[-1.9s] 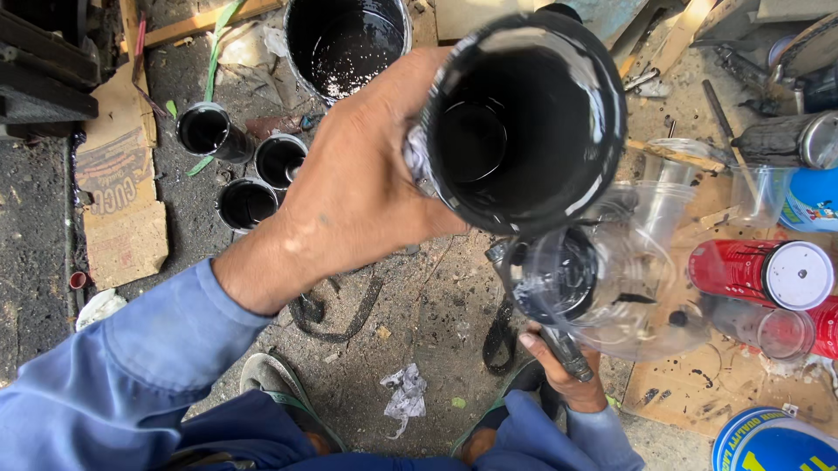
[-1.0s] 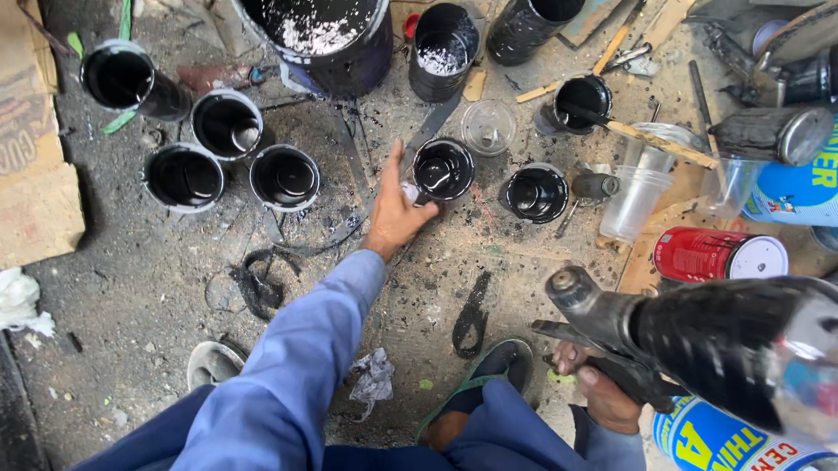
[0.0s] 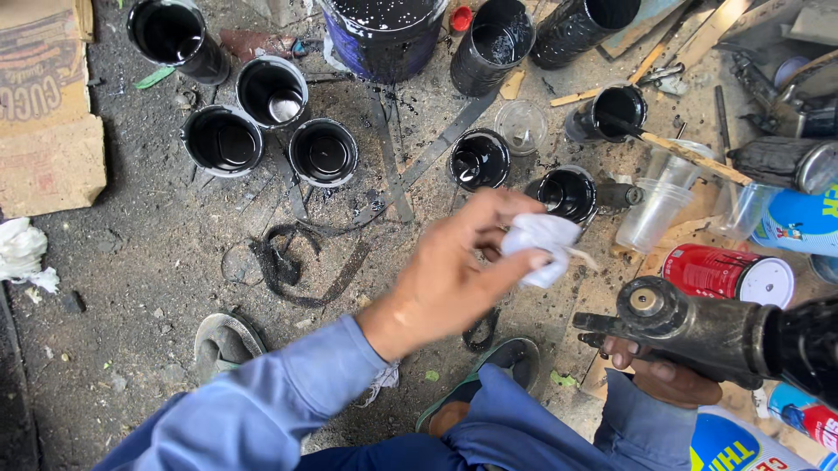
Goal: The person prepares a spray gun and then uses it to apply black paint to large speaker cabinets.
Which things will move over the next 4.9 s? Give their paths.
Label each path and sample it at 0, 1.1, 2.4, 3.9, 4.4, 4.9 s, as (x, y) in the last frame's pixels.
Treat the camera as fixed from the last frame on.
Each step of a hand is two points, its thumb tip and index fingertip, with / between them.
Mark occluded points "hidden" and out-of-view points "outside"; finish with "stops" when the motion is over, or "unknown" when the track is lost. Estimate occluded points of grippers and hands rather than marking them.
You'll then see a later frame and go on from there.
spray gun with plastic bottle hopper: (720, 340) (674, 303) (679, 319) hidden hidden hidden
small white rag: (540, 246) (564, 250) (634, 273) hidden hidden hidden
left hand: (532, 263)/(535, 215) (586, 276)/(590, 240) (621, 303)/(640, 246) unknown
right hand: (632, 384)/(600, 370) (627, 352)/(618, 339) (625, 353)/(609, 348) unknown

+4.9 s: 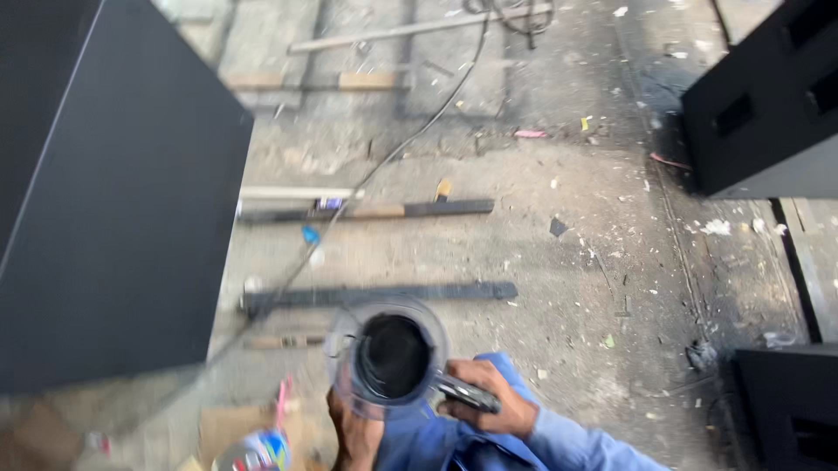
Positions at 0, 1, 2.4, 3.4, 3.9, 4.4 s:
spray gun with plastic bottle hopper: (412, 373) (526, 21) outside outside outside outside
black air hose: (426, 128) (426, 128) (426, 128) outside outside outside
left hand: (373, 413)/(359, 384) (486, 36)/(475, 29) (525, 40)/(523, 41) outside unknown
right hand: (440, 409)/(459, 403) outside outside outside outside outside

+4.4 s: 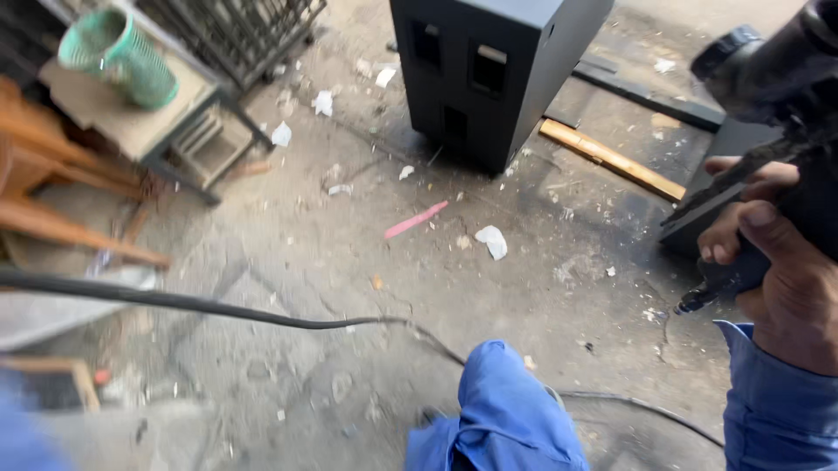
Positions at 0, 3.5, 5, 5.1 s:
spray gun with plastic bottle hopper: (779, 124) outside outside outside
black air hose: (249, 314) outside (834, 16) outside
left hand: (9, 133)/(81, 171) (536, 6)/(571, 29) outside outside
right hand: (751, 206)/(759, 181) outside outside outside

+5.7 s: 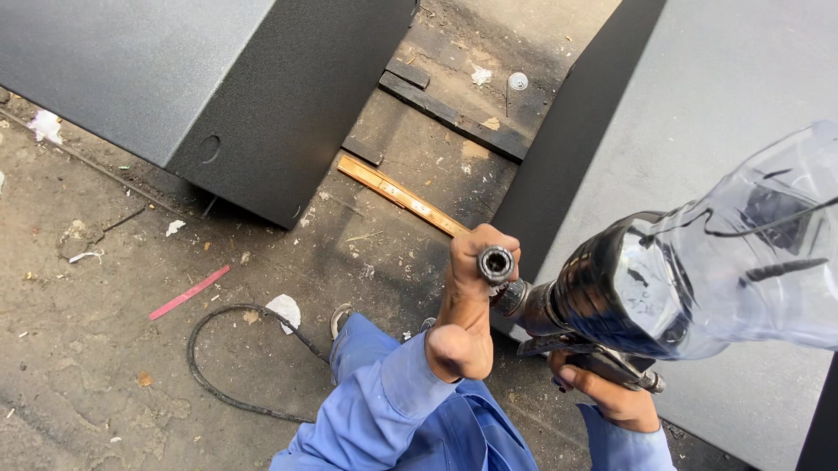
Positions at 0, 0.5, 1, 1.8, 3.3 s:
spray gun with plastic bottle hopper: (583, 321) (568, 321) (603, 243) (574, 169) outside
black air hose: (209, 321) (238, 360) (183, 364) (349, 363) (580, 149)
left hand: (427, 338)/(510, 246) (446, 423)/(495, 308) (448, 312)/(458, 261) (504, 338)/(503, 309) (379, 253)/(352, 276)
right hand: (563, 367)/(563, 372) (557, 370)/(559, 378) (557, 326)/(550, 267) (521, 265)/(537, 235) outside

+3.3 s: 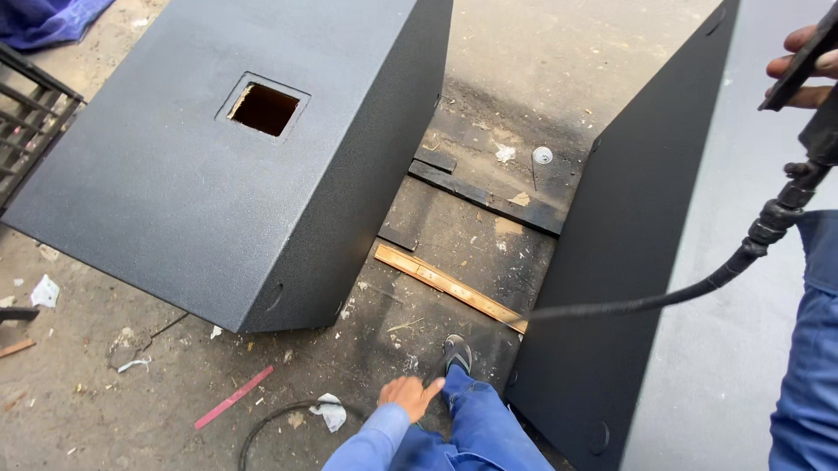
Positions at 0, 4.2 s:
black air hose: (668, 300) (568, 310)
left hand: (445, 381)/(417, 404) (579, 166)/(572, 164)

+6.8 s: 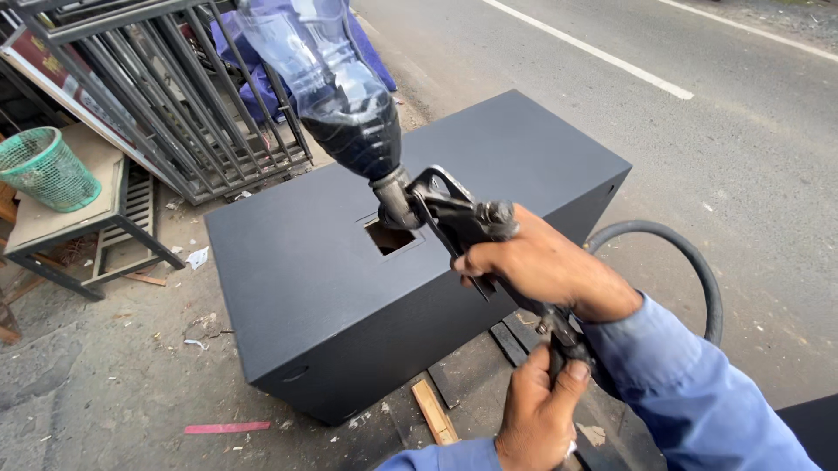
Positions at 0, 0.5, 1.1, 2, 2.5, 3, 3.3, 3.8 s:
spray gun with plastic bottle hopper: (426, 203) (634, 73) (701, 79) (452, 219) (645, 131) (709, 140) (605, 194) (507, 297)
small white rag: (571, 449) (666, 312) hidden hidden hidden hidden hidden hidden
black air hose: (694, 255) outside outside (665, 241) (818, 221) outside (779, 255) outside
left hand: (581, 365)/(581, 370) (707, 239)/(692, 261) (733, 244)/(725, 265) (599, 371)/(593, 371) (709, 297)/(703, 316) (742, 317)/(720, 336) (720, 376)/(698, 380) (670, 430)/(644, 386)
right hand: (460, 266)/(472, 280) (636, 136)/(655, 133) (687, 130)/(703, 131) (489, 286)/(484, 287) (643, 185)/(648, 192) (699, 193)/(716, 192) (629, 252)/(623, 259) (565, 369)/(541, 349)

